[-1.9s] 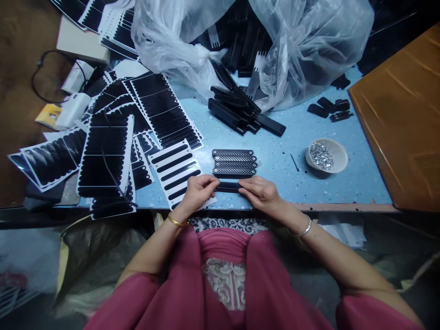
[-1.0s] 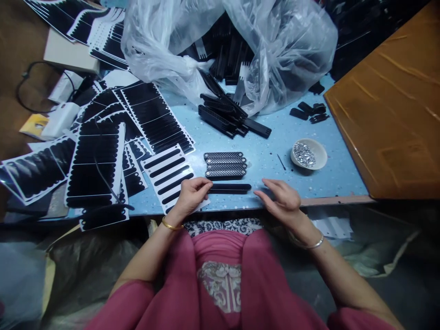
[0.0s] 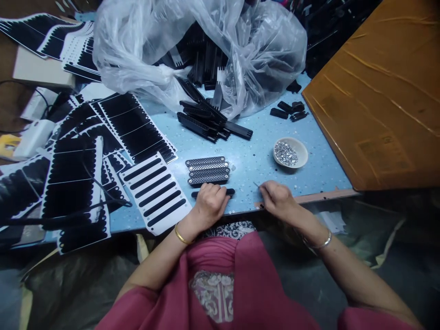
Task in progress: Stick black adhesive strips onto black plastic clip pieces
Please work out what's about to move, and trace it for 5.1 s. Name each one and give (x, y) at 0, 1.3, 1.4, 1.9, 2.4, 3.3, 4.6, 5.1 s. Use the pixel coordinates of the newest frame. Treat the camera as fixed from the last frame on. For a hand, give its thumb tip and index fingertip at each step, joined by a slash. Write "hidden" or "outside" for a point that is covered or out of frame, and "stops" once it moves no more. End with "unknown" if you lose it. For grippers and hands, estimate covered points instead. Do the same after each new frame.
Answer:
thin black pick tool: (259, 187) (241, 194) (240, 194) (256, 177) (259, 172) stops
left hand: (229, 196)/(226, 197) (228, 195)/(227, 196) (229, 195)/(227, 196) (228, 193)/(227, 195) (228, 194)/(226, 195) (195, 200)/(202, 197) stops
right hand: (262, 190)/(261, 196) (243, 195)/(240, 200) (242, 195)/(239, 199) (256, 183)/(250, 178) (229, 188)/(234, 195) (225, 194)/(232, 200) (230, 195)/(236, 201) (231, 194)/(237, 200)

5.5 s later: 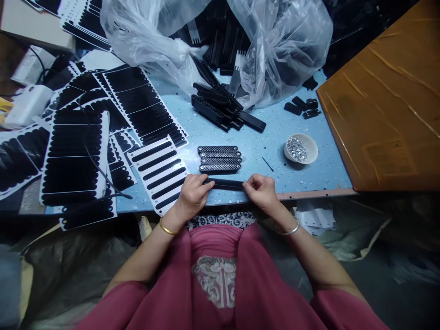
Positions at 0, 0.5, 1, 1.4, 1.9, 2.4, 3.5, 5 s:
white backing sheet with black strips: (159, 173) (159, 173) (167, 177) (168, 179) (165, 181) (166, 179) (162, 178) (157, 183)
black adhesive strip: (226, 183) (224, 182) (221, 183) (216, 188) stops
black adhesive strip: (169, 197) (169, 197) (169, 197) (169, 197) (169, 197) (169, 197) (169, 198) (244, 175)
left hand: (208, 187)/(215, 184) (208, 187)/(214, 184) (157, 215)/(154, 231) (161, 214)/(161, 221) (147, 221)/(153, 221) (146, 215)/(151, 217) (139, 209)/(145, 216) (141, 199)/(141, 199)
right hand: (243, 183)/(248, 190) (248, 174)/(250, 178) (228, 178)/(238, 184) (241, 188)/(240, 185) (170, 212)/(170, 205) (165, 212)/(166, 201) (157, 211)/(158, 204) (262, 181)/(258, 173)

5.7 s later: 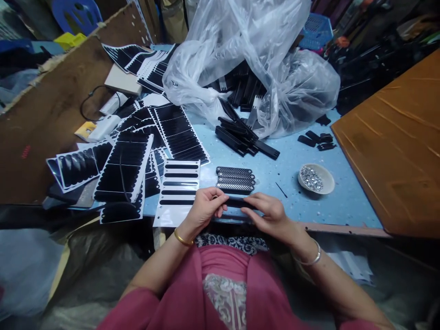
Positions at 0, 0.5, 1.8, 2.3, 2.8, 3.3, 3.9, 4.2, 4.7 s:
left hand: (231, 195)/(226, 200) (222, 200)/(221, 198) (218, 193)/(220, 187) (218, 194)/(220, 188) (217, 193)/(220, 188) (218, 193)/(220, 188) (218, 193)/(220, 188) (218, 193)/(220, 188) (220, 183)/(221, 188)
right hand: (246, 208)/(242, 202) (254, 206)/(249, 202) (242, 195)/(238, 190) stops

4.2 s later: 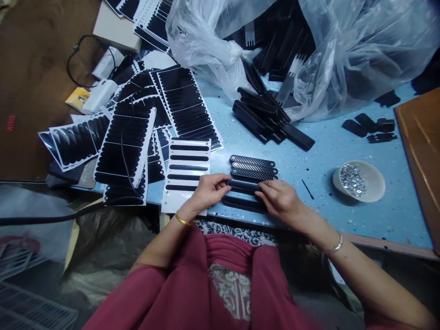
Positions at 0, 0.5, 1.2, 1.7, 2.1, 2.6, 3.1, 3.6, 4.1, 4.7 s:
left hand: (229, 188)/(233, 181) (234, 176)/(234, 181) (237, 186)/(235, 182) (237, 183)/(234, 183) (238, 184)/(235, 182) (238, 184)/(235, 182) (220, 187)/(220, 181) (159, 207)/(165, 214) (151, 213)/(155, 217) (165, 189)/(161, 193)
right hand: (258, 193)/(254, 188) (258, 192)/(255, 187) (258, 192)/(254, 187) (260, 193)/(255, 186) (261, 192)/(255, 184) (266, 194)/(260, 183) (298, 199)/(291, 200) (193, 222)/(183, 218) (183, 214)/(180, 213) (181, 214)/(178, 212)

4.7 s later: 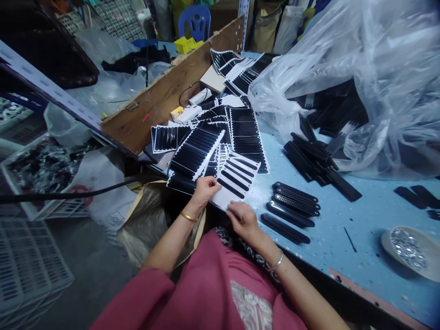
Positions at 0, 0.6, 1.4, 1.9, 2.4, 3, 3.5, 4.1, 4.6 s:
white backing sheet with black strips: (235, 182) (239, 190) (241, 184) (244, 179) (241, 180) (239, 184) (240, 178) stops
black adhesive strip: (231, 189) (239, 186) (231, 187) (236, 187) (241, 188) (282, 187) (302, 208) (298, 202) (290, 204)
left hand: (223, 186)/(219, 188) (242, 186)/(238, 188) (238, 180)/(234, 177) (245, 184)/(238, 178) (243, 185)/(236, 178) (236, 179)/(230, 179) (268, 194)/(269, 192) (277, 198)/(281, 196) (277, 202)/(281, 198)
right hand: (230, 210)/(227, 207) (237, 197)/(232, 199) (231, 194)/(229, 196) (237, 191)/(237, 200) (238, 191)/(239, 194) (289, 186)/(285, 181) (317, 221)/(309, 216) (323, 216)/(316, 216) (306, 212)/(303, 214)

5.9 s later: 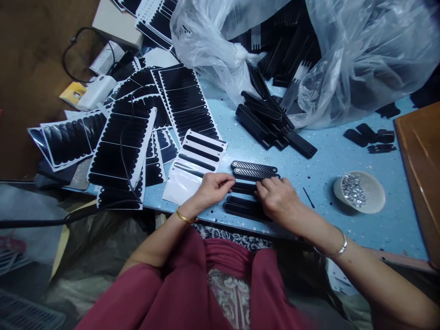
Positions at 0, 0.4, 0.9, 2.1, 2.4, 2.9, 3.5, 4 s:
white backing sheet with black strips: (195, 168) (195, 168) (195, 168) (195, 168) (197, 171) (195, 177) (193, 194) (182, 178)
black adhesive strip: (194, 171) (194, 171) (194, 171) (194, 171) (194, 171) (194, 171) (188, 186) (270, 169)
left hand: (234, 183)/(237, 185) (234, 182)/(238, 184) (235, 182)/(238, 183) (235, 182)/(238, 181) (186, 175)/(178, 161) (171, 193)/(167, 171) (174, 210)/(174, 176) (154, 184)/(158, 170)
right hand: (260, 192)/(257, 190) (257, 192)/(255, 185) (259, 193)/(254, 185) (303, 200)/(298, 198) (243, 211)/(235, 204) (183, 212)/(181, 202) (174, 209)/(175, 198) (287, 182)/(281, 173)

